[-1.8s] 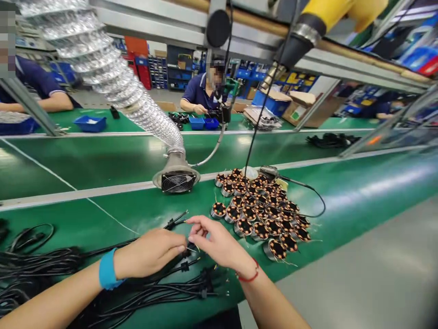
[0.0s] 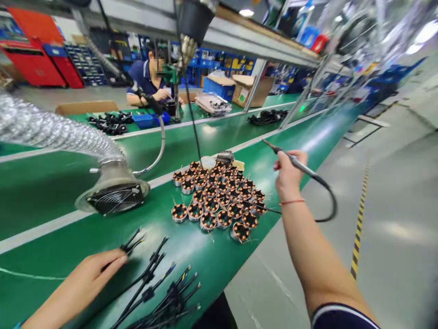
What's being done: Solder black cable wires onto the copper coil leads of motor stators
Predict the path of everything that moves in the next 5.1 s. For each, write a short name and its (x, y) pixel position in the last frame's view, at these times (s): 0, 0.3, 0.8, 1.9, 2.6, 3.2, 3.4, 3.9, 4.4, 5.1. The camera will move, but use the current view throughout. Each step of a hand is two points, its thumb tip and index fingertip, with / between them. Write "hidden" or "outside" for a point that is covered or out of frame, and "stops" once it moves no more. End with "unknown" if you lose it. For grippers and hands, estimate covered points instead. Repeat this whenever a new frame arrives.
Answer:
grey soldering iron: (291, 159) (215, 228) (160, 225) (134, 246) (142, 237) (152, 229) (158, 228) (126, 249) (129, 244) (106, 259)
copper-wound motor stator: (179, 213) (179, 213) (161, 217) (136, 255) (142, 242) (141, 234) (141, 234) hidden hidden hidden
black power cable: (125, 250) (115, 254) (124, 277) (100, 290) (100, 290) (127, 275) (96, 256) (84, 266) (87, 280) (86, 292)
left hand: (123, 264)/(125, 268) (119, 254)/(119, 246) (119, 289)/(125, 281) (114, 238)/(118, 243) (129, 262)/(131, 265) (136, 275)/(138, 276) (115, 251)/(118, 251) (108, 254)/(107, 259) (99, 250)/(114, 260) (112, 270)/(120, 289)
right hand: (277, 154)/(285, 153) (203, 219)/(197, 213) (164, 222)/(155, 217) (135, 267)/(130, 247) (140, 252)/(139, 233) (149, 239)/(144, 219) (155, 231)/(151, 216) (118, 251)/(126, 224) (121, 250)/(127, 229) (112, 273)/(113, 250)

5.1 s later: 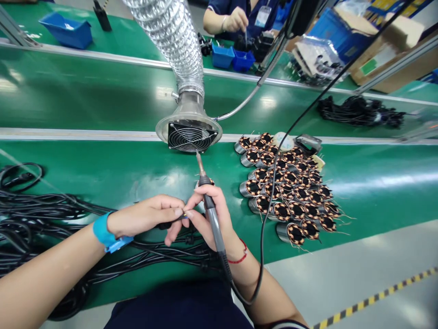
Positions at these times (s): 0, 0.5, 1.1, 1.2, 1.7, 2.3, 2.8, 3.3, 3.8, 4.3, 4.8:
grey soldering iron: (210, 208) (210, 209) (212, 197) (218, 207) (229, 213) (225, 213) (224, 215) (225, 212) (220, 209) (204, 202) (209, 200)
black power cable: (171, 219) (169, 204) (166, 190) (167, 190) (171, 190) (171, 189) (171, 189) (172, 189) (171, 188) (169, 191) (170, 195)
thin silver solder wire: (48, 180) (48, 180) (74, 181) (80, 174) (103, 176) (105, 174) (108, 172) (108, 173) (104, 172) (87, 177) (107, 149)
left hand: (186, 209)/(187, 227) (183, 206)/(178, 213) (179, 192)/(178, 198) (179, 190)/(178, 197) (179, 190)/(177, 197) (178, 189)/(177, 196) (178, 189)/(177, 195) (178, 189)/(177, 195) (179, 187)/(178, 194) (178, 187)/(178, 192) (183, 192)/(184, 197)
right hand: (189, 213)/(197, 194) (189, 204)/(195, 187) (205, 192)/(200, 176) (207, 197)/(206, 176) (213, 208)/(208, 198) (211, 209)/(206, 200) (211, 210)/(205, 201) (214, 208)/(209, 196) (207, 210)/(211, 189) (193, 198)/(189, 178) (193, 195)/(197, 174)

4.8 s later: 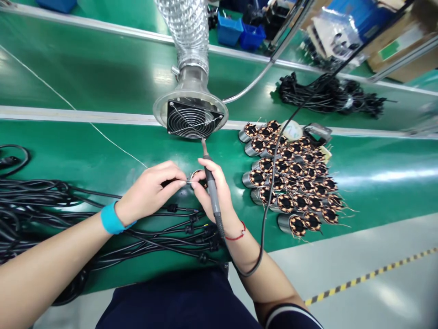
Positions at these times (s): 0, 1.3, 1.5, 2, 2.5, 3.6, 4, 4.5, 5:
grey soldering iron: (212, 189) (232, 218) (231, 217) (229, 218) (230, 218) (207, 194) (210, 193) stops
thin silver solder wire: (92, 125) (96, 161) (96, 163) (97, 161) (98, 162) (84, 155) (89, 143) (90, 160) (94, 154)
left hand: (184, 180)/(184, 185) (182, 183)/(177, 189) (182, 184)/(178, 189) (182, 184)/(178, 189) (182, 184)/(178, 190) (182, 183)/(180, 189) (184, 191)/(190, 190) (181, 186)/(181, 193) (182, 183)/(182, 188)
right hand: (195, 184)/(199, 161) (217, 215)/(212, 204) (217, 215)/(213, 204) (217, 215)/(213, 203) (217, 216)/(213, 204) (194, 190)/(192, 170) (194, 189)/(197, 166) (200, 192)/(194, 172) (199, 185)/(198, 166)

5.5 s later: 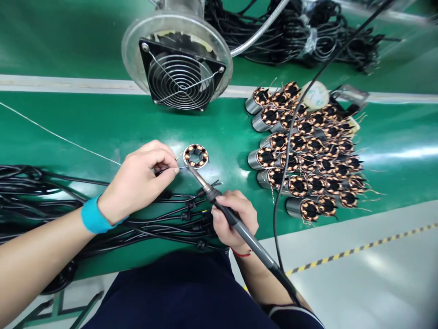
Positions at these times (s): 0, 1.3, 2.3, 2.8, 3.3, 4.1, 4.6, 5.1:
grey soldering iron: (231, 218) (229, 211) (197, 171) (199, 176) (201, 176) (204, 176) (204, 179) (237, 162)
copper-wound motor stator: (196, 156) (196, 156) (189, 159) (191, 170) (192, 171) (188, 170) (185, 178) (182, 150)
black power cable: (160, 168) (160, 167) (162, 178) (154, 175) (153, 177) (158, 176) (160, 186) (150, 136)
thin silver solder wire: (62, 138) (69, 141) (20, 143) stops
left hand: (175, 168)/(175, 173) (176, 168)/(175, 172) (178, 171)/(178, 169) (175, 166)/(169, 171) (177, 164)/(169, 173) (181, 172)/(169, 180) (183, 178)/(181, 189) (166, 117)/(173, 126)
right hand: (214, 210)/(215, 200) (212, 204)/(215, 191) (190, 172)/(175, 146) (187, 177)/(178, 155) (186, 178)/(181, 151) (190, 178)/(181, 152) (191, 170)/(180, 158) (222, 156)/(222, 134)

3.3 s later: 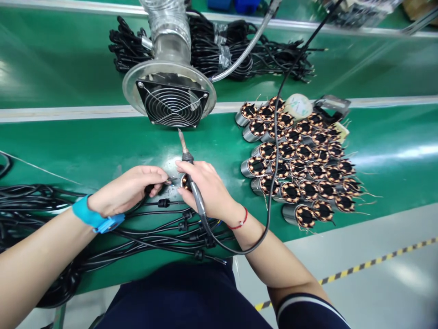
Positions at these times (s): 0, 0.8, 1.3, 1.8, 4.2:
grey soldering iron: (194, 186) (196, 187) (195, 189) (224, 173) (247, 142)
copper-wound motor stator: (186, 182) (183, 181) (181, 188) (177, 163) (177, 163)
black power cable: (151, 189) (157, 188) (158, 197) (148, 152) (142, 162)
tied bundle of black cables: (212, 50) (212, 50) (212, 50) (212, 50) (113, 48)
left hand: (171, 176)/(164, 185) (176, 184)/(165, 191) (177, 189)/(176, 199) (161, 136)/(167, 143) (79, 96)/(77, 90)
right hand: (180, 189)/(174, 165) (183, 189)/(174, 166) (184, 181)/(173, 171) (211, 168)/(208, 149) (228, 137)/(238, 126)

